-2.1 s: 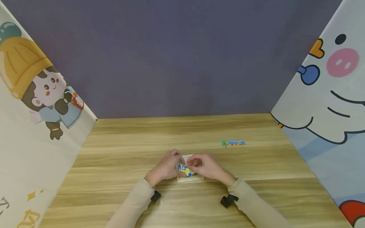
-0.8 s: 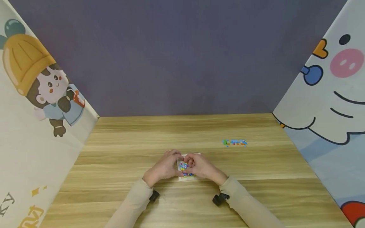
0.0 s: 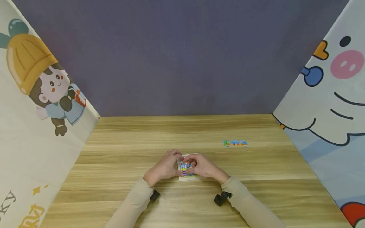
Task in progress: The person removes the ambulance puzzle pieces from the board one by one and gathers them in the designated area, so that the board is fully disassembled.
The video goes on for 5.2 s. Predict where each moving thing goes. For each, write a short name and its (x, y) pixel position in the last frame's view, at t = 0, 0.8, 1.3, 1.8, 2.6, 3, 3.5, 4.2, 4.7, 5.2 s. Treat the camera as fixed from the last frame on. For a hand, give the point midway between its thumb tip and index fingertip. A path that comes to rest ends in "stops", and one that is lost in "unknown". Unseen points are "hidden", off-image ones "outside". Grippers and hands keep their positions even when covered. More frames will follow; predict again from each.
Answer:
puzzle piece with blue ambulance windshield: (185, 165) (187, 163) (191, 162) (199, 160) (211, 157) (219, 154) (228, 151) stops
right hand: (185, 169) (187, 165) (194, 163) (200, 162) (214, 159) (222, 155) (231, 152) (232, 152) (232, 152) (227, 154)

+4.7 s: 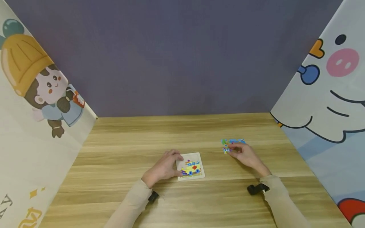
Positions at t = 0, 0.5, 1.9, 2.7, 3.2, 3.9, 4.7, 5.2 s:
right hand: (230, 150) (226, 153) (192, 167) stops

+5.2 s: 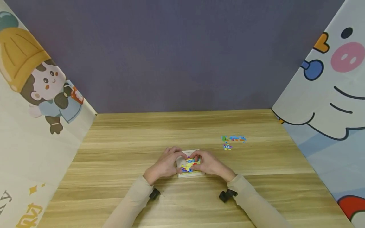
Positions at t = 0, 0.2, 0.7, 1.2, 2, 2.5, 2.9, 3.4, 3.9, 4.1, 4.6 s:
yellow puzzle piece with siren and window: (190, 161) (189, 161) (188, 161) (191, 161) (205, 158) (221, 152) (237, 147) stops
right hand: (191, 165) (192, 164) (192, 162) (195, 161) (209, 156) (226, 150) (242, 144) stops

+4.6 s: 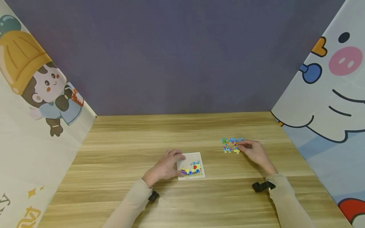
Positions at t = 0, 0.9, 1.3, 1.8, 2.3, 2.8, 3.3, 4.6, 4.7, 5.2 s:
right hand: (240, 146) (228, 150) (224, 152) (216, 155) (207, 158) (199, 168) stops

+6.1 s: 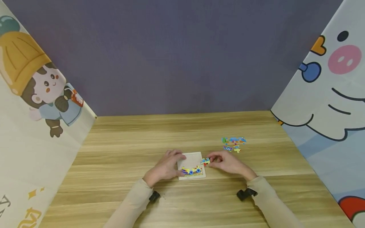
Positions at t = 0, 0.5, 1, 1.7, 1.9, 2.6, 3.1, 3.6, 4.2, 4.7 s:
puzzle piece with red cross and blue windows: (205, 161) (214, 158) (224, 154) (240, 148) (243, 147) stops
right hand: (209, 164) (218, 159) (229, 155) (244, 149) (248, 148) (249, 148) (250, 149) (251, 148) (251, 149) (247, 146)

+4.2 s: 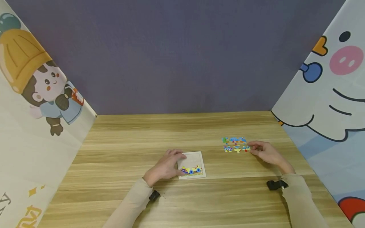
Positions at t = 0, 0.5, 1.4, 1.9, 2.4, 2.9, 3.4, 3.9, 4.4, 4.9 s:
right hand: (251, 149) (248, 146) (226, 154) (214, 162) (202, 166) (189, 172) (186, 176) stops

